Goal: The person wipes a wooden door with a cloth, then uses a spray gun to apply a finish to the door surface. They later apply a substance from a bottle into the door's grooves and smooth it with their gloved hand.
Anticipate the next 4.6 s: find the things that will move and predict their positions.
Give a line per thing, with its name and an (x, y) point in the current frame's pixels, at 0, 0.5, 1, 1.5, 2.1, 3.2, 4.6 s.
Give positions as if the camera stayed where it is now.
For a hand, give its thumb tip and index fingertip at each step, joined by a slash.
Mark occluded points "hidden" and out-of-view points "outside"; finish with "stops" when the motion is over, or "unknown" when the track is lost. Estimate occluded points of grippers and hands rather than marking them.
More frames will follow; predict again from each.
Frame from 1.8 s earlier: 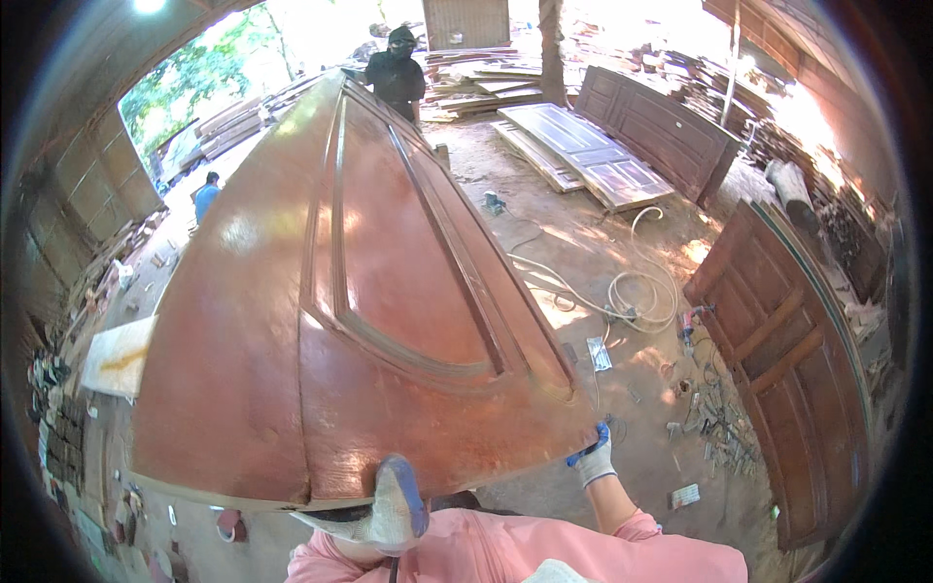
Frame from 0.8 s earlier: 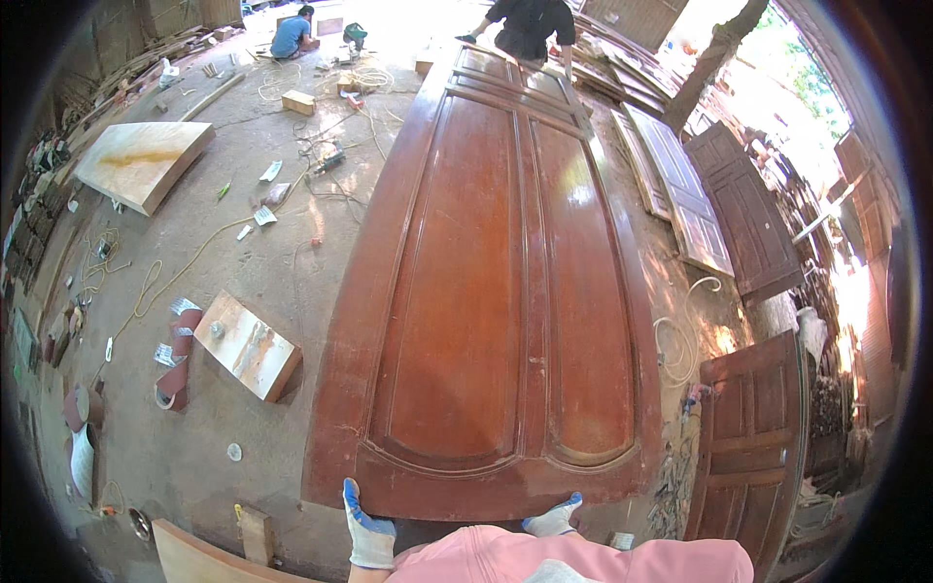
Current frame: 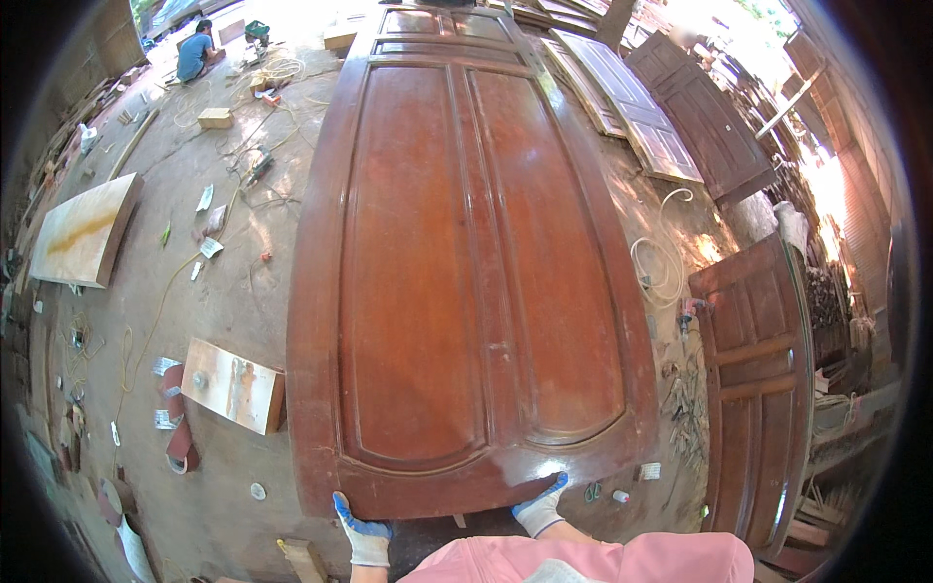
reddish-brown paneled wooden door: (464, 248) (460, 262) (469, 312) (465, 381) stops
left hand: (335, 495)/(351, 473) (354, 514)/(347, 512) outside/(379, 582) (406, 552)/(373, 534) (408, 576)/(398, 557) (345, 581)/outside (184, 511)/(150, 492)
right hand: (562, 470)/(531, 456) (561, 482)/(559, 485) (573, 462)/(568, 443) (515, 540)/(493, 515) outside outside outside/(326, 577)

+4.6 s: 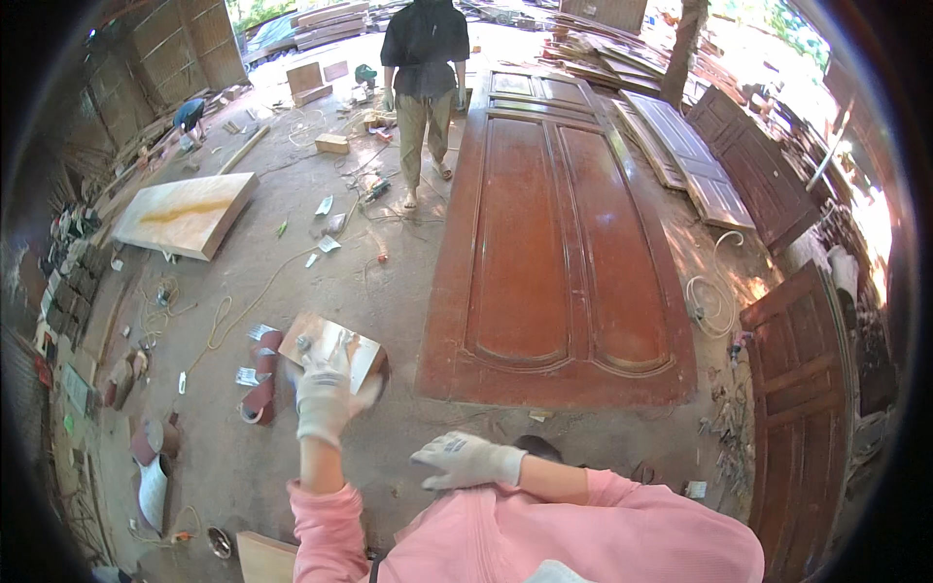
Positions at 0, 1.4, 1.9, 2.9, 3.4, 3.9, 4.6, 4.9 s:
left hand: (312, 369)/(288, 343) (263, 212)/(266, 214) (378, 348)/(389, 355) (472, 422)/(479, 387) (447, 398)/(455, 366) (412, 450)/(417, 443) (449, 410)/(436, 412) (449, 410)/(435, 410)
right hand: (426, 484)/(418, 456) (219, 372)/(223, 363) (425, 443)/(434, 441) (516, 430)/(494, 427) (509, 570)/(500, 574) (496, 467)/(491, 468) (502, 414)/(474, 418) (477, 421)/(458, 432)

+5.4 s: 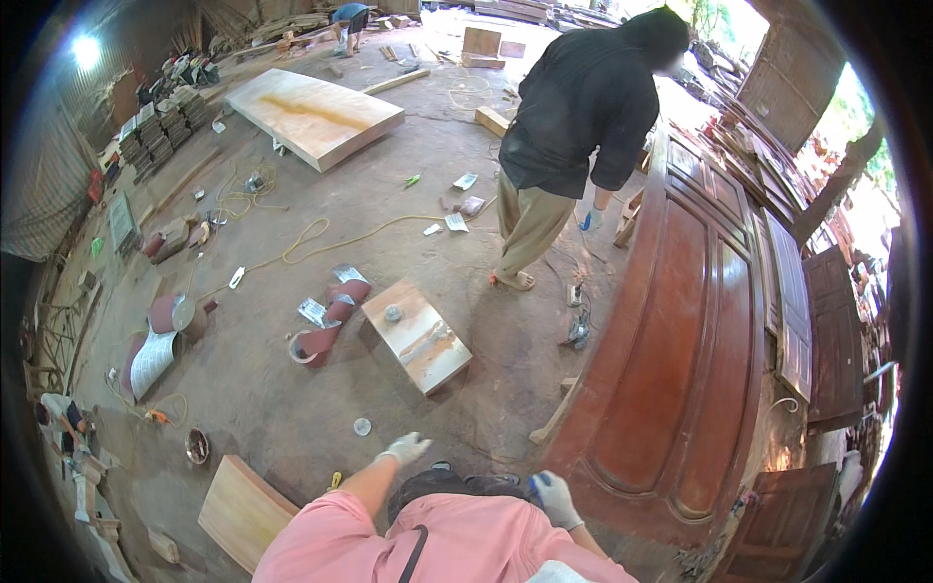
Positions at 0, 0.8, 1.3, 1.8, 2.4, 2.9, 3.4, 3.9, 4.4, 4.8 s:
left hand: (430, 443)/(418, 440) (386, 493)/(363, 489) (351, 493)/(348, 477) (272, 378)/(276, 374) (290, 331)/(291, 343) (331, 224)/(335, 233) (333, 161)/(328, 166) (391, 79)/(391, 83) (382, 84)/(379, 88) (398, 37)/(398, 41)
right hand: (532, 477)/(533, 485) (511, 479)/(514, 461) (517, 490)/(521, 481) (495, 466)/(501, 468) (464, 364)/(471, 371) (444, 183)/(447, 196) (461, 187)/(467, 193) (462, 127)/(465, 131) (500, 68)/(510, 71) (434, 79)/(436, 84)

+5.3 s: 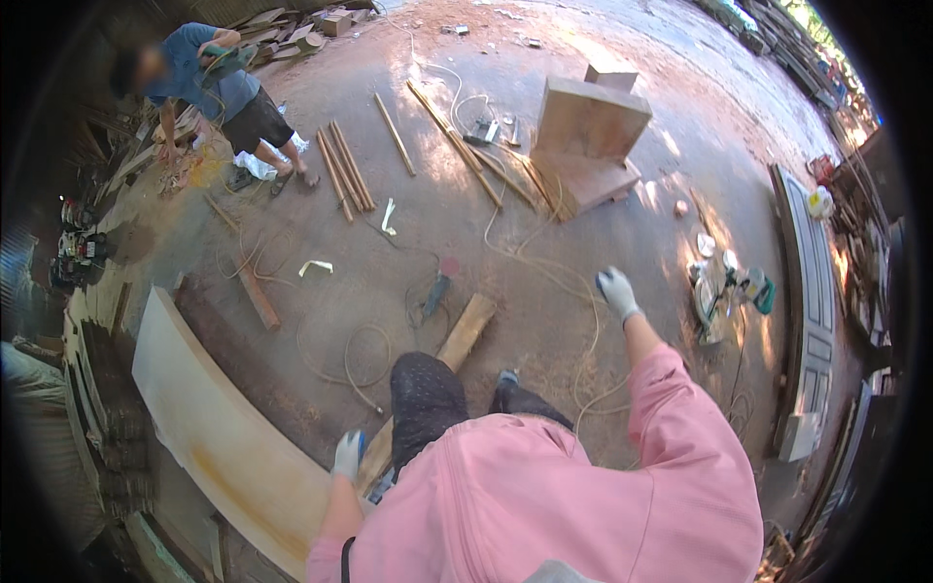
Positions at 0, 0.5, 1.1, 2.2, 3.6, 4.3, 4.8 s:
metal pneumatic nail gun: (490, 131) (490, 131) (490, 131) (490, 131) (510, 94) (513, 89) (511, 86)
pale air hose with metal coupler: (561, 277) (561, 277) (561, 277) (561, 277) (466, 100) stops
left hand: (361, 435)/(362, 434) (292, 238)/(294, 241) (332, 138)/(333, 146) (503, 53)/(511, 57) (512, 100)/(511, 99) (519, 94)/(518, 94) (516, 91)/(516, 91)
right hand: (597, 273)/(601, 274) (468, 270)/(472, 272) (449, 195)/(450, 195) (475, 90)/(475, 89) (494, 89)/(494, 95) (500, 84)/(497, 90) (497, 81)/(498, 87)

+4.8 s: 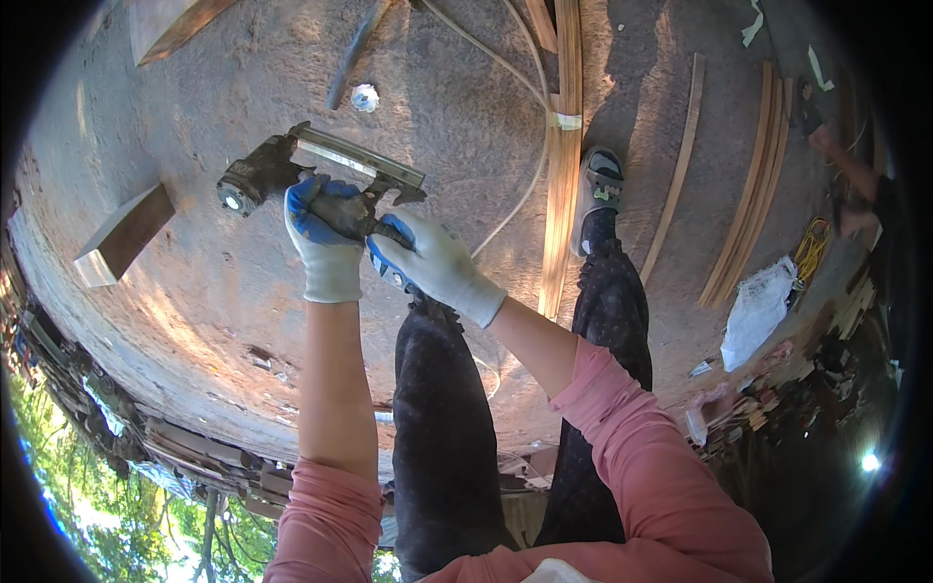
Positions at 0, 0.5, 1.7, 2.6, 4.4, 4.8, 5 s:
metal pneumatic nail gun: (316, 171) (296, 147) (375, 117) (375, 117) hidden hidden hidden
pale air hose with metal coupler: (518, 208) (544, 174) (872, 333) hidden hidden hidden hidden
left hand: (313, 181)/(313, 182) (307, 153)/(310, 156) (776, 78)/(737, 30) unknown
right hand: (374, 243)/(377, 218) (482, 217)/(486, 210) unknown

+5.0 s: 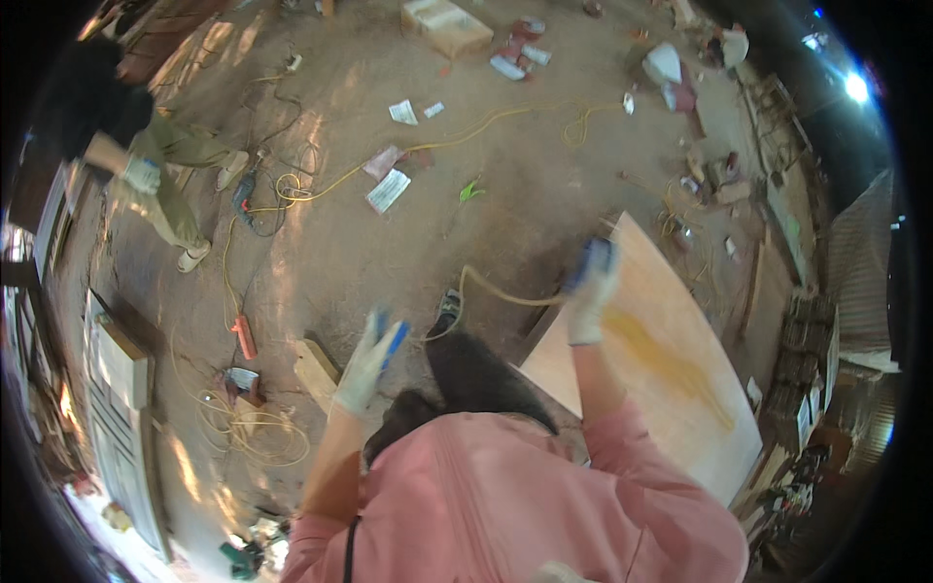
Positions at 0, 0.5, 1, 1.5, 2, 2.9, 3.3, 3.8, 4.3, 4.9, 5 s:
pale air hose with metal coupler: (488, 287) (351, 261) (391, 257) (445, 206) (470, 65) outside outside outside outside outside outside
green air blow gun: (469, 191) (469, 191) (475, 149) (482, 97) outside outside outside outside outside outside outside
left hand: (388, 330)/(374, 305) (408, 238)/(403, 244) (458, 232)/(447, 233) (468, 146)/(462, 152) (474, 18)/(472, 18) outside outside outside outside outside outside
right hand: (583, 255)/(581, 248) (458, 199)/(462, 199) (493, 211)/(482, 204) (499, 106)/(498, 108) (468, 1)/(462, 6) outside outside outside outside outside outside

